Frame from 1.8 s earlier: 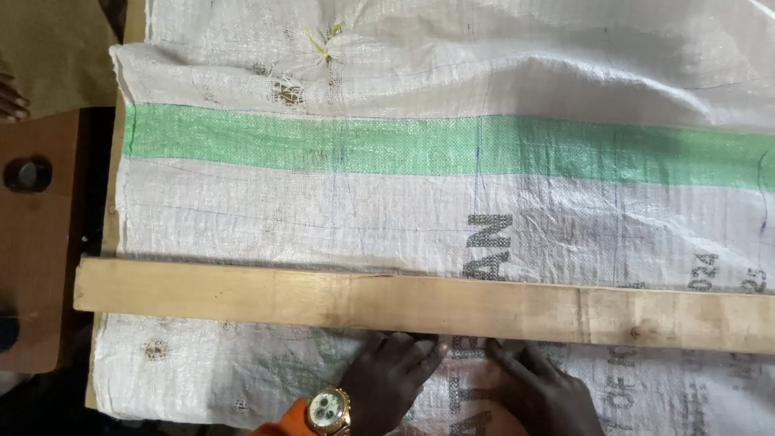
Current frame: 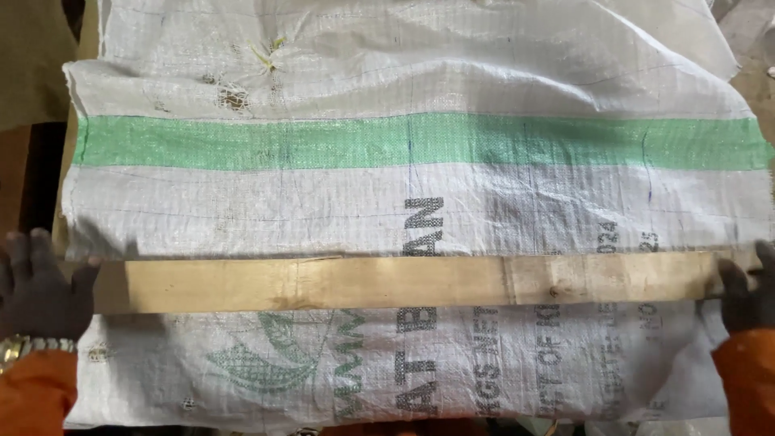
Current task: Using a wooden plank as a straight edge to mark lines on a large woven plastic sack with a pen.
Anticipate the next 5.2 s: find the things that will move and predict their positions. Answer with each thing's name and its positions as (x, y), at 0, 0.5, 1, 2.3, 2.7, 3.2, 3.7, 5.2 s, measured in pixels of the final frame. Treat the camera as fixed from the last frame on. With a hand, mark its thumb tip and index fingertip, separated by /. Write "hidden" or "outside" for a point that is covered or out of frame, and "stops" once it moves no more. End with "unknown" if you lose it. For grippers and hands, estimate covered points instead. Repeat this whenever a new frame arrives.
long wooden plank: (406, 281) (407, 288) (412, 274) (432, 274) (438, 271) (427, 276) (420, 267) (420, 267)
ballpoint pen: hidden hidden (595, 273) (51, 328) (51, 328) (186, 321) (321, 323) (693, 308)
left hand: (97, 260)/(35, 234) (121, 237)/(69, 216) (62, 299)/outside (77, 290)/(91, 292) (91, 290)/(98, 299) (59, 296)/(70, 312) (128, 289)/(90, 252) (401, 326)/(413, 281)
right hand: (713, 247)/(751, 231) (691, 231)/(709, 244) (585, 218)/(563, 235) (64, 342)/(63, 339) (83, 344)/(66, 340) (224, 335)/(191, 329) (358, 335)/(327, 326) (738, 322)/(708, 306)

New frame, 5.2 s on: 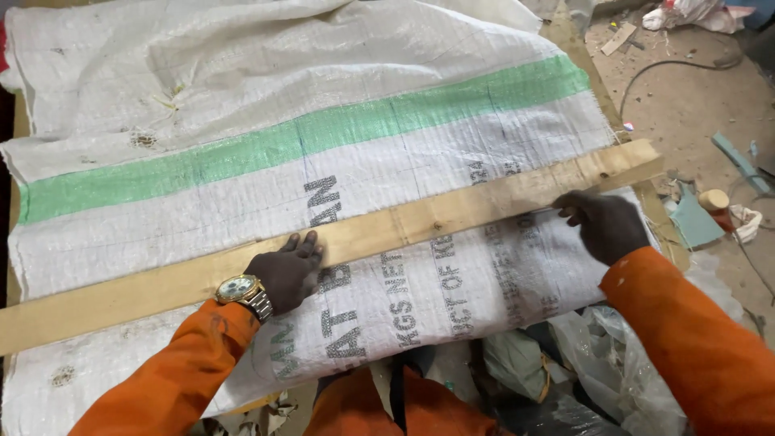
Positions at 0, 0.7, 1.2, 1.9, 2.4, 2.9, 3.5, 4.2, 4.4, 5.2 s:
long wooden plank: (339, 241) (339, 241) (339, 241) (339, 241) (339, 241) (339, 241) (355, 234) (386, 293) (374, 310) (358, 301)
ballpoint pen: (551, 210) (658, 181) (660, 178) (594, 195) (475, 227) (332, 265) (491, 336) hidden hidden hidden
left hand: (315, 286)/(322, 248) (314, 286)/(321, 251) (315, 284)/(323, 247) (318, 285)/(323, 257) (315, 286)/(321, 252) (314, 289)/(320, 250) (347, 262)/(353, 201) (344, 314)/(363, 265) (344, 339)/(360, 279) (348, 330)/(354, 271)
right hand: (583, 210)/(561, 204) (672, 189)/(664, 181) (707, 185)/(682, 176) (611, 202)/(601, 194) (455, 245)/(437, 245) (360, 269)/(341, 269) (488, 277)/(476, 246) (580, 265)/(565, 266) (579, 270)/(566, 271) (534, 256)/(538, 271)

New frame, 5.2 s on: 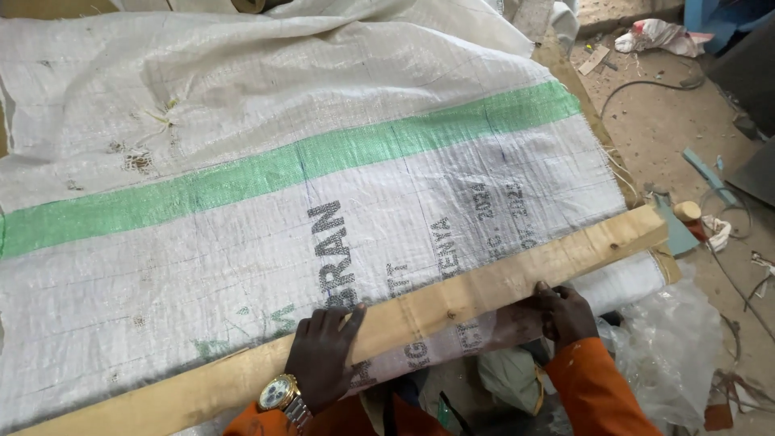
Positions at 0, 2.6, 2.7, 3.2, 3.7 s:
long wooden plank: (363, 332) (356, 329) (359, 328) (354, 325) (344, 325)
left hand: (355, 365)/(362, 304) (243, 388)/(203, 327) (276, 380)/(239, 312) (320, 345)/(328, 293) (331, 354)/(333, 292)
right hand: (540, 281)/(544, 296) (565, 273)/(552, 297) (566, 274)/(559, 290) (555, 277)/(545, 292) (545, 276)/(541, 286)

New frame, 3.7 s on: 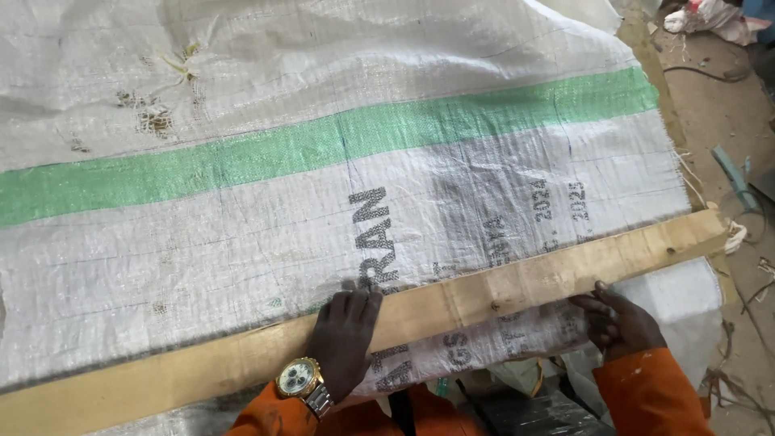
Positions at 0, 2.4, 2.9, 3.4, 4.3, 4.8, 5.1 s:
long wooden plank: (381, 321) hidden hidden (420, 300) (398, 303) (342, 348) (355, 339)
ballpoint pen: hidden hidden hidden (571, 314) outside outside outside
white woven sack with green stripe: (357, 179) (380, 188) (381, 178) (359, 181) stops
left hand: (370, 353)/(378, 290) (4, 267)/outside outside outside outside outside/(19, 421) outside/(34, 421)

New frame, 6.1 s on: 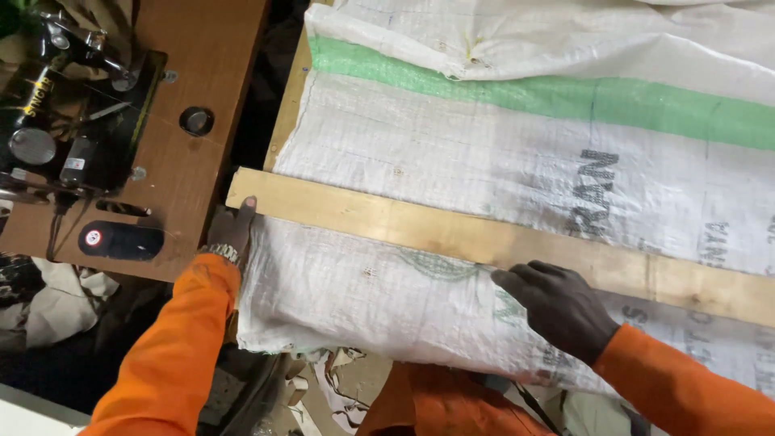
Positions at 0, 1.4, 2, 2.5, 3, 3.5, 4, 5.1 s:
long wooden plank: (569, 260) (585, 259) stops
ballpoint pen: (490, 271) outside outside outside outside outside outside (655, 307)
left hand: (259, 195)/(237, 211) (571, 323)/(637, 274) (573, 322)/(628, 273) (602, 331)/(630, 273) (622, 345)/(636, 276) (571, 325)/(635, 274) stops
right hand: (527, 301)/(499, 280) outside outside outside outside outside outside (664, 322)/(659, 313)

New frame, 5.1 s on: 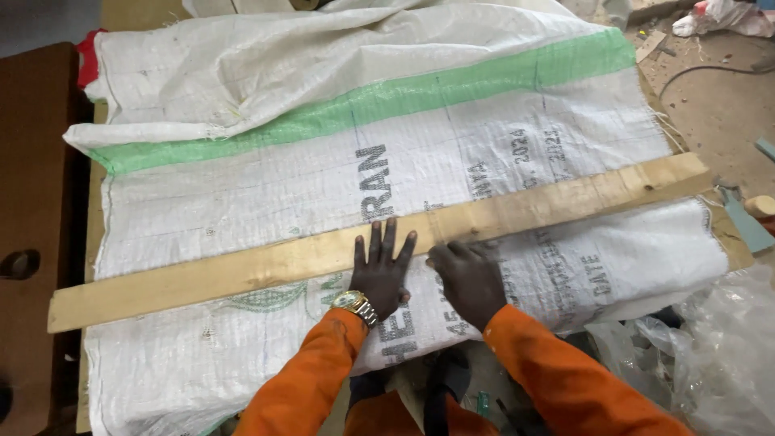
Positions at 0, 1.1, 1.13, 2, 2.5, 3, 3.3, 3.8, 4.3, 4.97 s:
long wooden plank: (387, 239) (387, 239) (387, 239) (387, 239) (387, 239) (387, 239) (387, 239) (393, 244) (381, 273) (404, 307)
ballpoint pen: (426, 256) (60, 372) (55, 372) (108, 320) (519, 248) (613, 214) (520, 190) (340, 203) (337, 214) (360, 252)
left hand: (407, 298)/(413, 233) (137, 372)/(141, 351) (140, 371)/(131, 352) (136, 360)/(103, 360) (125, 359)/(78, 362) (362, 344)/(343, 300) (316, 324)/(288, 281) (320, 204)/(303, 173) (312, 166)/(289, 126) (312, 181)/(288, 141)
right hand: (435, 265)/(433, 258) (88, 363)/(56, 362) (86, 362)/(53, 361) (119, 330)/(112, 326) (561, 278)/(554, 272) (624, 253)/(612, 244) (508, 278)/(509, 217) (364, 278)/(339, 224) (369, 285)/(336, 237) (380, 329)/(368, 275)

